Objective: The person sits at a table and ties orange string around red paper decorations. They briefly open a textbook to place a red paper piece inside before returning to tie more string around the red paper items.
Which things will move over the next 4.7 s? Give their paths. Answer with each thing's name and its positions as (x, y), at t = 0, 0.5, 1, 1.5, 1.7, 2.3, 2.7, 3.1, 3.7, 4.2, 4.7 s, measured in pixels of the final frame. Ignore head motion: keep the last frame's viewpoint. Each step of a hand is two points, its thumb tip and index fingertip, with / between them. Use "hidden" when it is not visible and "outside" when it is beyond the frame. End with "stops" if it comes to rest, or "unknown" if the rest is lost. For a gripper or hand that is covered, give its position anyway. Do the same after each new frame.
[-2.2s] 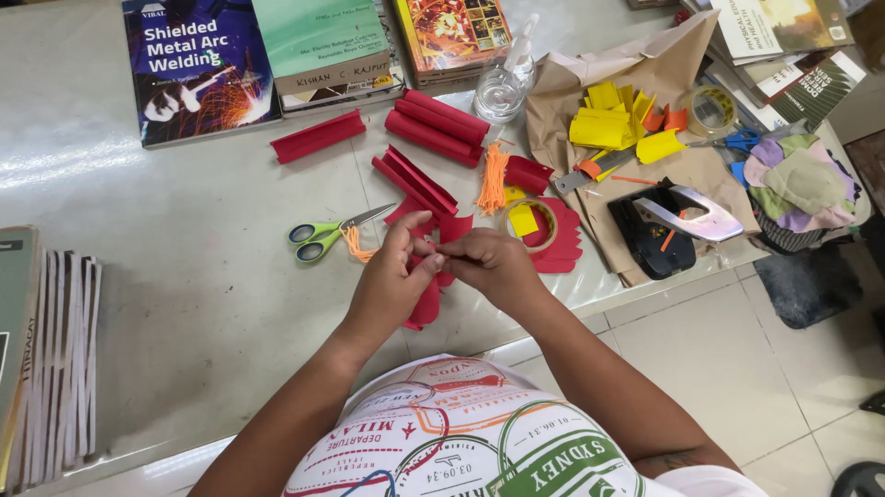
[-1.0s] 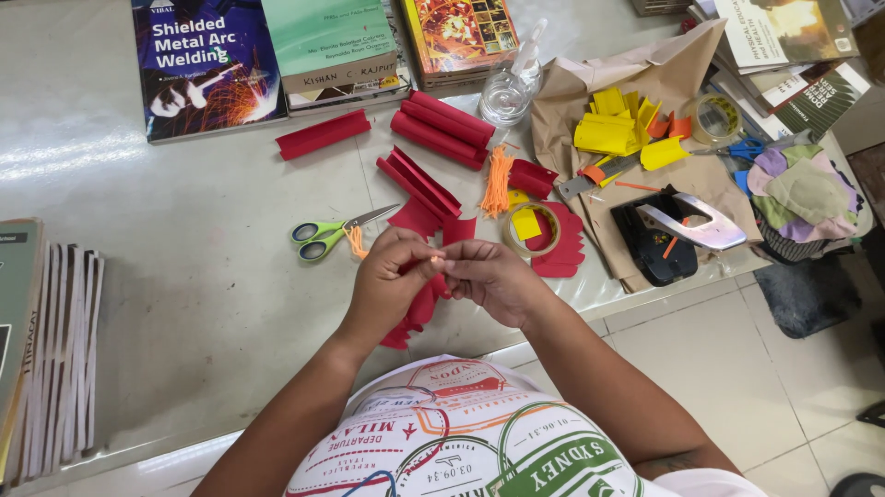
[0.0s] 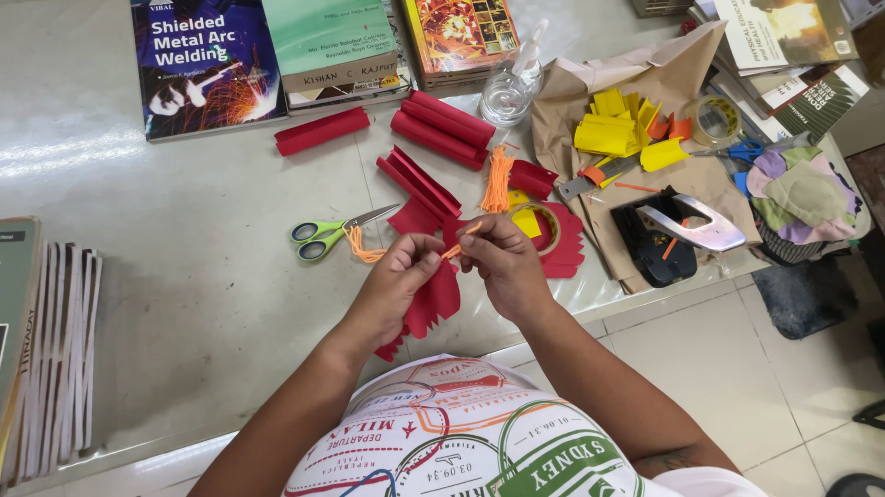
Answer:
red paper tag with zigzag edge: (438, 291) (436, 291) (438, 297) (420, 296) (407, 288) (333, 295) (300, 294) (320, 316) (268, 338) (172, 336) (109, 251)
short orange string: (452, 250) (457, 253) (459, 255) (442, 243) (420, 231) (357, 248) (317, 255) (307, 275) (263, 295) (134, 270) (94, 228)
left hand: (434, 254)/(444, 247) (439, 253)/(443, 257) (450, 266)/(459, 269) (423, 258)/(426, 259) (401, 250)/(403, 251) (332, 275)/(332, 268) (301, 290)/(299, 272) (299, 313)/(295, 300) (249, 333)/(245, 305) (154, 342)/(137, 312) (72, 392)/(22, 359)
right hand: (470, 239)/(473, 235) (471, 237)/(472, 235) (465, 235)/(466, 237) (488, 213)/(493, 207) (441, 245)/(440, 265) (354, 259)/(347, 254) (328, 261)/(329, 259) (325, 264)/(335, 259) (271, 309)/(254, 291) (175, 296)/(155, 282) (106, 240)/(81, 217)

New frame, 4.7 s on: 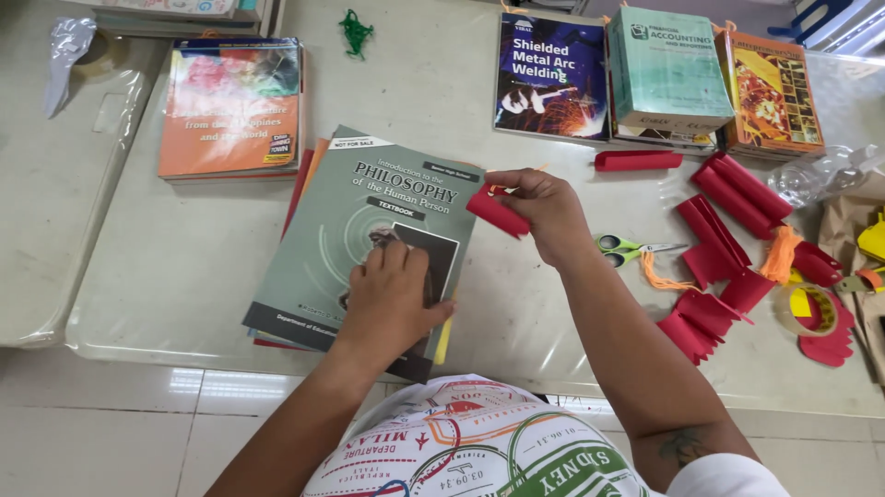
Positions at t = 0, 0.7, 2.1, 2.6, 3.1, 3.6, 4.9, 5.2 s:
red paper tag with zigzag edge: (498, 210) (505, 190) (366, 160) (467, 143) (503, 141) (491, 139) (356, 153) (350, 154)
short orange string: (498, 189) (508, 167) hidden hidden hidden hidden (370, 97) (364, 101)
green philosophy textbook: (366, 251) (358, 251) (320, 244) (339, 242) (351, 235) (355, 240) (281, 233) (270, 230)
left hand: (449, 311)/(421, 271) (431, 293)/(407, 298) (220, 220)/(241, 223) (420, 291)/(418, 284) (422, 291)/(421, 281) (426, 294)/(424, 291) (193, 191)/(207, 197) (175, 194)/(189, 199)
right hand: (503, 201)/(491, 178) (510, 197)/(508, 154) (386, 168)/(353, 126) (471, 152)/(474, 105) (502, 151)/(510, 106) (489, 151)/(496, 101) (365, 148)/(347, 114) (354, 158)/(356, 95)

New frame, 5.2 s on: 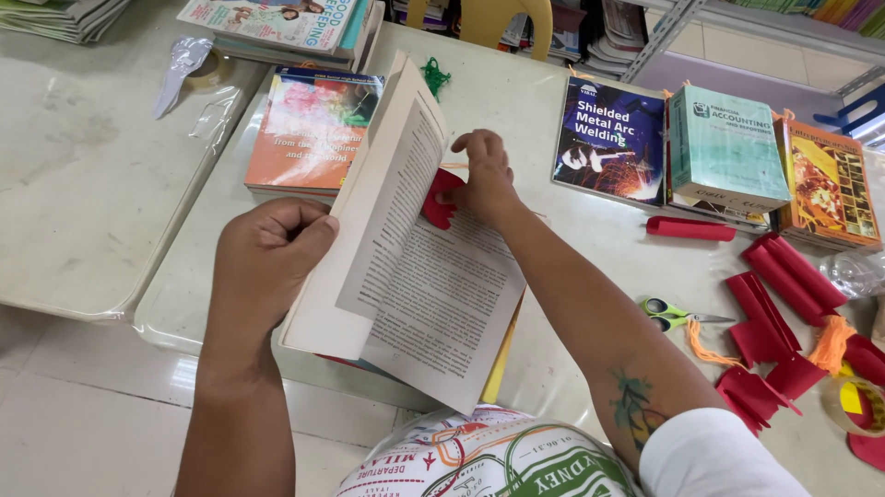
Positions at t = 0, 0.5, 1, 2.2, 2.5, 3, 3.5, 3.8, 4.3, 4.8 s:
red paper tag with zigzag edge: (442, 197) (424, 208) (426, 203) hidden hidden hidden hidden hidden hidden hidden
short orange string: (459, 152) (450, 158) (441, 163) (417, 156) (417, 156) (417, 156) (411, 160) (407, 162) (402, 165) (421, 156)
green philosophy textbook: (408, 262) (396, 267) (400, 272) (440, 282) (433, 279) (445, 283) stops
left hand: (330, 222)/(337, 228) (305, 214)/(313, 217) (322, 229)/(326, 231) (441, 267)/(428, 232) (427, 264)/(405, 219) (435, 265)/(413, 219) (442, 169)/(413, 167) (430, 164)/(424, 164) (389, 135)/(395, 136) (433, 172)/(410, 171)
right hand: (445, 202)/(457, 147) (431, 223)/(418, 198) (415, 220)/(425, 179) (459, 168)/(463, 168) (468, 151)/(464, 158) (495, 173)/(507, 141) (426, 250)/(432, 203) stops

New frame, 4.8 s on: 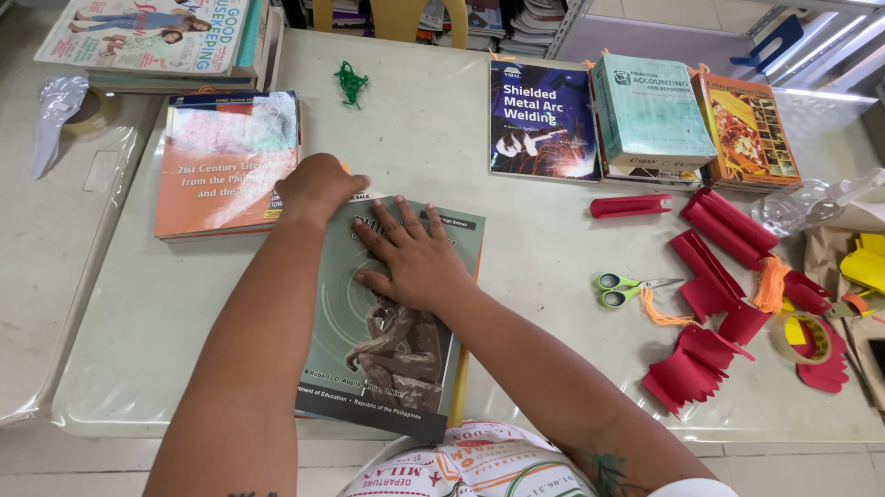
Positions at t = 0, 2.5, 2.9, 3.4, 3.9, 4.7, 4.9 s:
red paper tag with zigzag edge: (743, 323) (743, 323) (740, 333) (721, 328) (709, 320) (610, 329) (612, 333)
right hand: (359, 276)/(358, 221) (757, 360)/(760, 333) (763, 360)/(765, 332) (752, 329)/(762, 299) (744, 337)/(750, 328) (672, 323)/(669, 322) (671, 321)/(670, 317)

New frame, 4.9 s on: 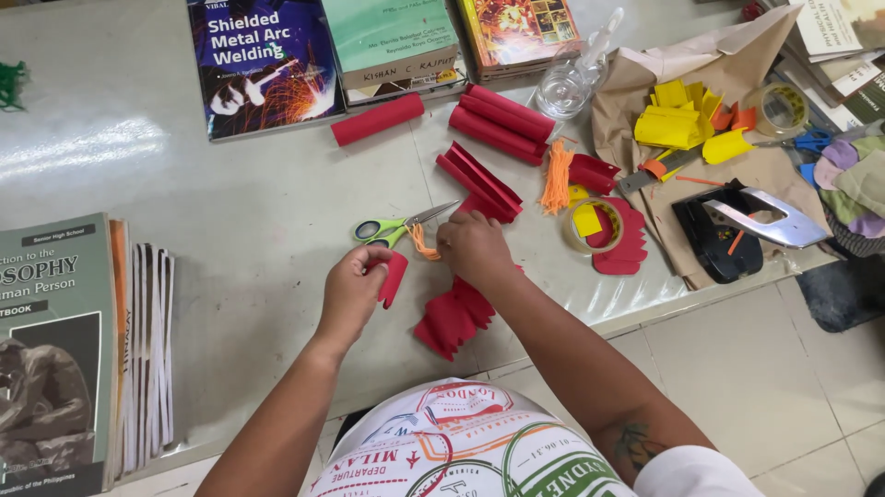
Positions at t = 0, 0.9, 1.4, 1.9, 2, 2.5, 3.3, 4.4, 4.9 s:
red paper tag with zigzag edge: (393, 277) (423, 229) (441, 200) (516, 255) (505, 253) (526, 255) (590, 215) (578, 226) (585, 247)
small bunch of orange strings: (422, 243) (485, 222) (469, 240) (455, 226) stops
short orange string: hidden hidden (598, 243) (536, 224) (525, 224) (525, 220) (587, 212) (582, 218) hidden
left hand: (383, 265)/(390, 256) (483, 234)/(481, 237) (480, 228)/(463, 212) (526, 222)/(531, 225) (513, 221)/(519, 223) (529, 222)/(539, 233) (593, 223)/(582, 218) (587, 227)/(581, 215) (580, 231)/(587, 215)
right hand: (446, 250)/(444, 246) (502, 247)/(504, 242) (596, 220)/(601, 217) (528, 249)/(530, 244) (521, 253)/(523, 248) (544, 233)/(538, 226) (592, 227)/(587, 218) (587, 225)/(589, 221) (585, 231)/(585, 227)

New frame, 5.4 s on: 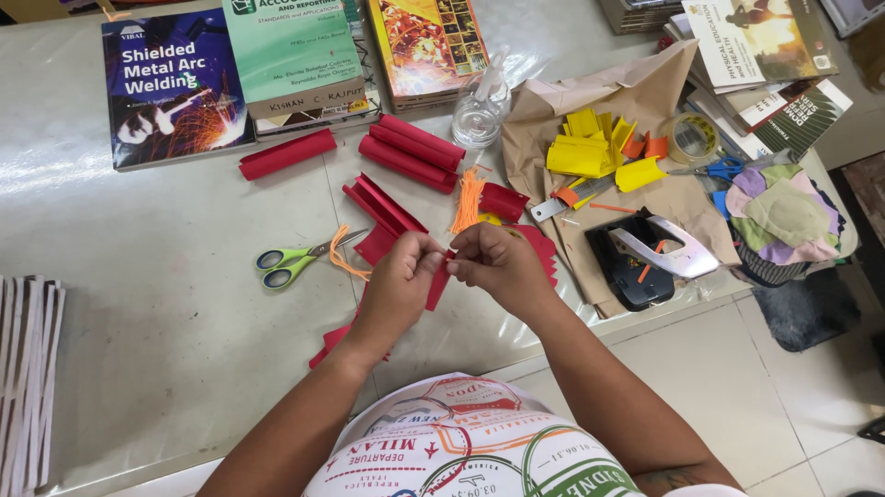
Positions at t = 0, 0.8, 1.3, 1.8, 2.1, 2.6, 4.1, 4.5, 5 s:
red paper tag with zigzag edge: (438, 282) (435, 289) (442, 308) (448, 292) (447, 297) (450, 294) (453, 293) (440, 283) (445, 295)
short orange string: hidden (460, 267) (452, 255) (451, 256) (452, 257) (447, 259) (453, 255) (449, 260) (440, 259)
left hand: (438, 252)/(435, 253) (422, 248)/(453, 244) (445, 277)/(445, 268) (433, 293)/(449, 260) (432, 296)/(452, 253) (434, 292)/(452, 245) (444, 290)/(450, 252) (445, 260)/(444, 250) (436, 267)/(435, 250)
right hand: (452, 266)/(457, 251) (456, 237)/(453, 241) (449, 246)/(455, 244) (458, 246)/(451, 242) (464, 242)/(461, 242) (460, 240)/(459, 239) (464, 253)/(466, 241) (459, 258)/(456, 249) (449, 266)/(445, 258)

